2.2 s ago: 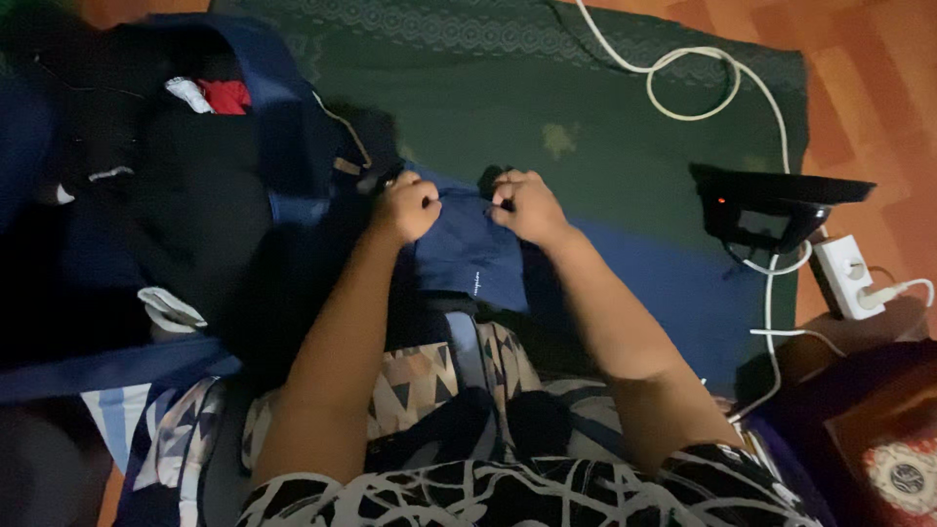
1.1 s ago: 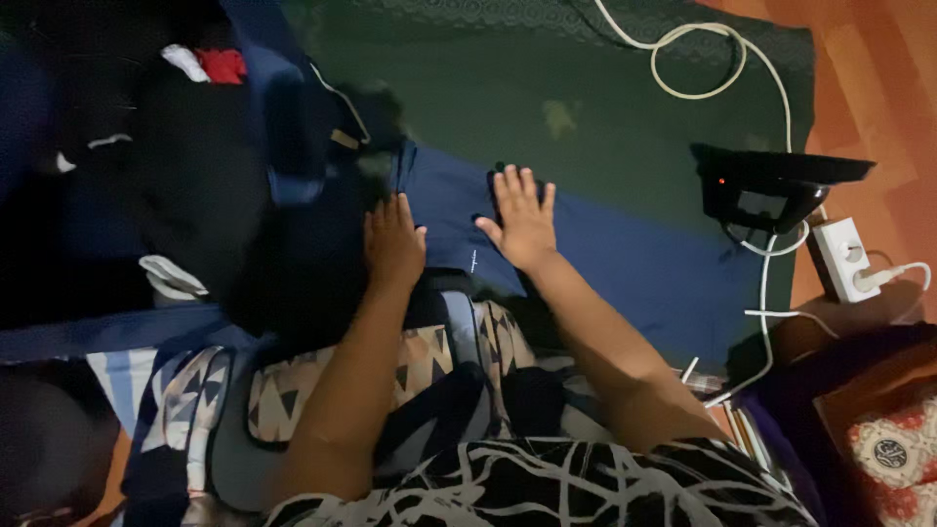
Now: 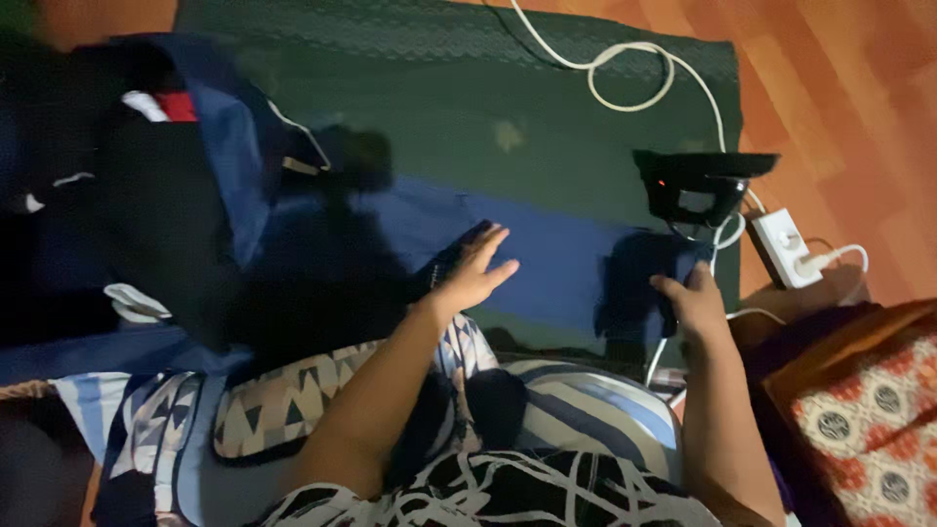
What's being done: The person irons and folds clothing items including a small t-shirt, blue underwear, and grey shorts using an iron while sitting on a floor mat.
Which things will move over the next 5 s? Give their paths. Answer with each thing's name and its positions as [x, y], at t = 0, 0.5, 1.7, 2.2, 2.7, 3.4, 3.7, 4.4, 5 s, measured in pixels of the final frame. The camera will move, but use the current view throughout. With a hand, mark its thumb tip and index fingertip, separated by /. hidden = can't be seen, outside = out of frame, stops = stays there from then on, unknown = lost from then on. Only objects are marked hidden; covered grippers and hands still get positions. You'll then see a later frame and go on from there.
small navy blue t-shirt: [505, 256] [429, 243] [443, 229] [528, 230] [535, 233] stops
black electric iron: [700, 186] [700, 186] [700, 186] [700, 186] [700, 186] [533, 240] [520, 248] [591, 236] [540, 222]
left hand: [518, 267]/[506, 231] [372, 183]/[400, 172] [399, 226]/[348, 192] [469, 235]/[437, 200] [503, 273]/[485, 226] [475, 267]/[449, 242] [472, 277]/[469, 242] [472, 276]/[466, 244] [479, 272]/[457, 234]
right hand: [655, 279]/[670, 266] [479, 245]/[485, 201] [494, 270]/[522, 255] [601, 261]/[613, 249] [593, 237]/[627, 214] [516, 236]/[550, 225] [502, 243]/[532, 231] [572, 213]/[602, 208] [519, 222]/[548, 201]

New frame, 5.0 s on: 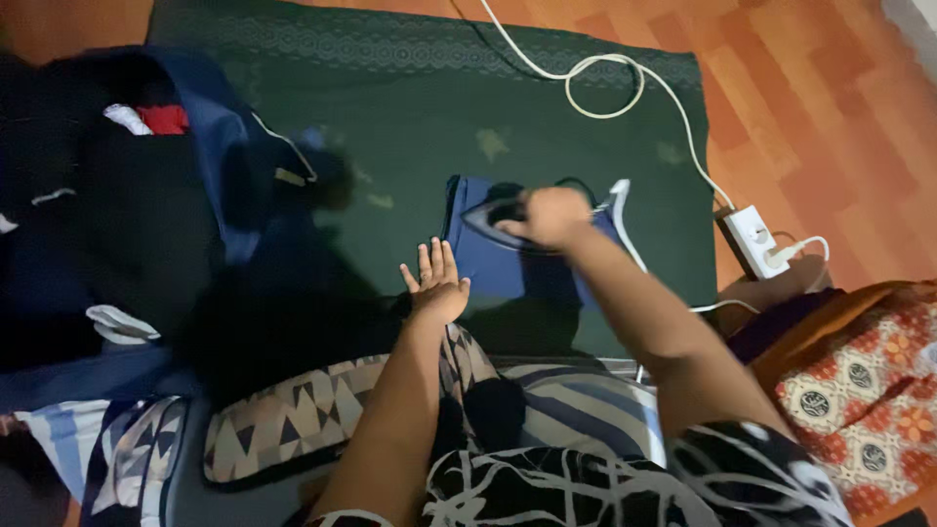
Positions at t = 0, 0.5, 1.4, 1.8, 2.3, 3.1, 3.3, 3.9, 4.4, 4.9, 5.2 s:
small navy blue t-shirt: [520, 249] [520, 249] [520, 249] [520, 249] [520, 249] [552, 184] [532, 217] stops
black electric iron: [524, 224] [510, 237] [616, 254] [614, 185] [667, 166] [700, 170] [700, 170] [655, 177] [634, 199] [545, 210] [593, 247]
left hand: [466, 277]/[442, 241] [447, 278]/[434, 236] [471, 276]/[471, 234] [520, 246]/[492, 191] [484, 200]/[476, 157] [453, 210]/[454, 208] [427, 269]/[429, 267] [492, 285]/[490, 248] [492, 283]/[490, 247] [491, 286]/[486, 251] [491, 273]/[482, 250]
right hand: [503, 225]/[530, 204] [484, 232]/[520, 221] [583, 239]/[619, 237] [579, 192]/[609, 179] [632, 152]/[662, 132] [644, 241]/[646, 233] [620, 297]/[617, 284] [640, 172]/[680, 180] [607, 184]/[634, 188] [523, 196]/[554, 192] [576, 245]/[608, 238]

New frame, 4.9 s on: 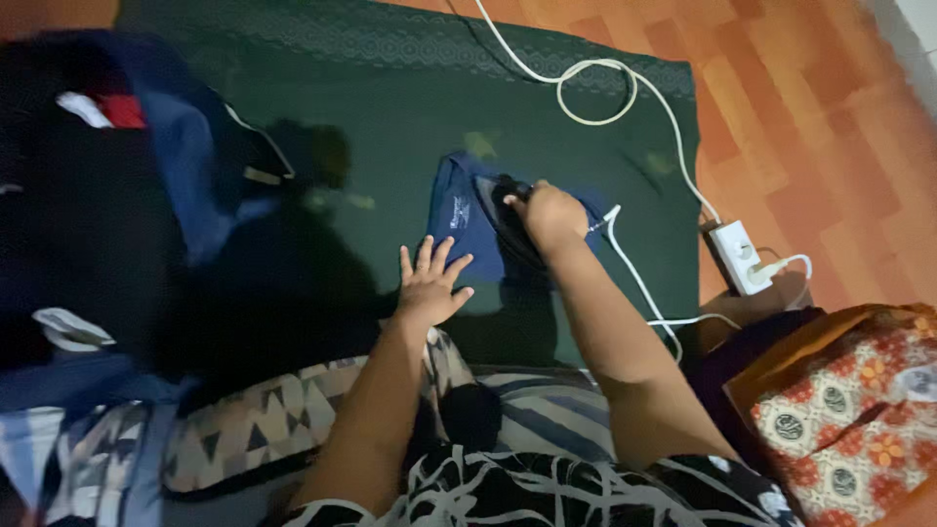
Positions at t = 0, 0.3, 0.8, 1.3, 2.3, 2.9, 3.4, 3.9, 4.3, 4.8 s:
black electric iron: [527, 222] [572, 264] [628, 220] [634, 204] [601, 193] [515, 204] [523, 255] [609, 258] [646, 197] [651, 214]
left hand: [470, 291]/[468, 254] [472, 278]/[464, 254] [520, 182]/[515, 174] [512, 166]/[509, 164] [495, 200]/[475, 153] [465, 270]/[447, 230] [446, 262]/[428, 229] [447, 266]/[429, 233] [463, 275]/[414, 257] [518, 263]/[512, 277]
right hand: [508, 202]/[539, 200] [558, 255]/[590, 249] [623, 211]/[648, 224] [618, 200]/[638, 221] [599, 179]/[623, 186] [510, 186]/[530, 190] [510, 236]/[534, 235] [619, 249]/[632, 247] [649, 187]/[673, 191] [626, 237]/[639, 233]

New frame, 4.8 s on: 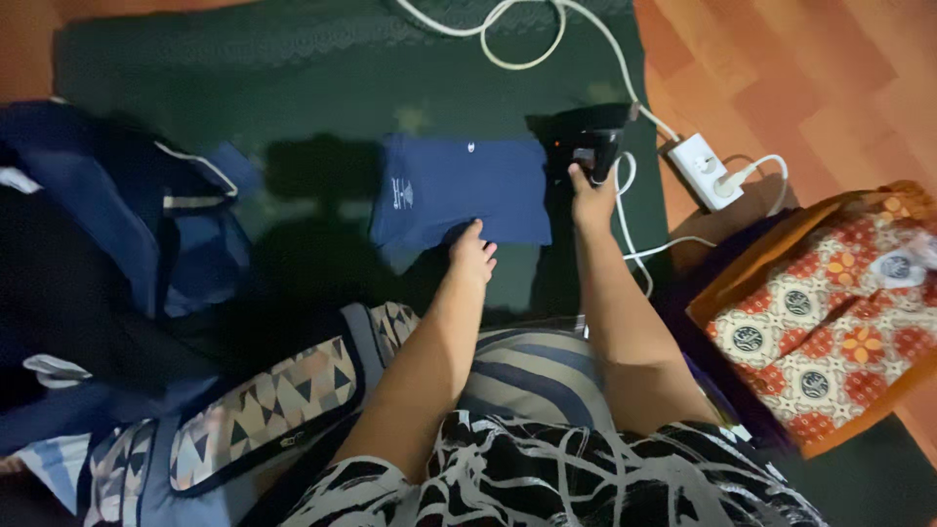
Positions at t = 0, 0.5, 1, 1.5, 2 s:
small navy blue t-shirt: [461, 192] [512, 325] outside outside outside
black electric iron: [589, 138] [634, 172] [634, 172] [634, 172] hidden
left hand: [479, 220]/[480, 234] [467, 310]/[467, 284] outside/[564, 464] outside outside
right hand: [571, 168]/[585, 160] [565, 287]/[511, 289] [753, 504]/[642, 432] outside outside

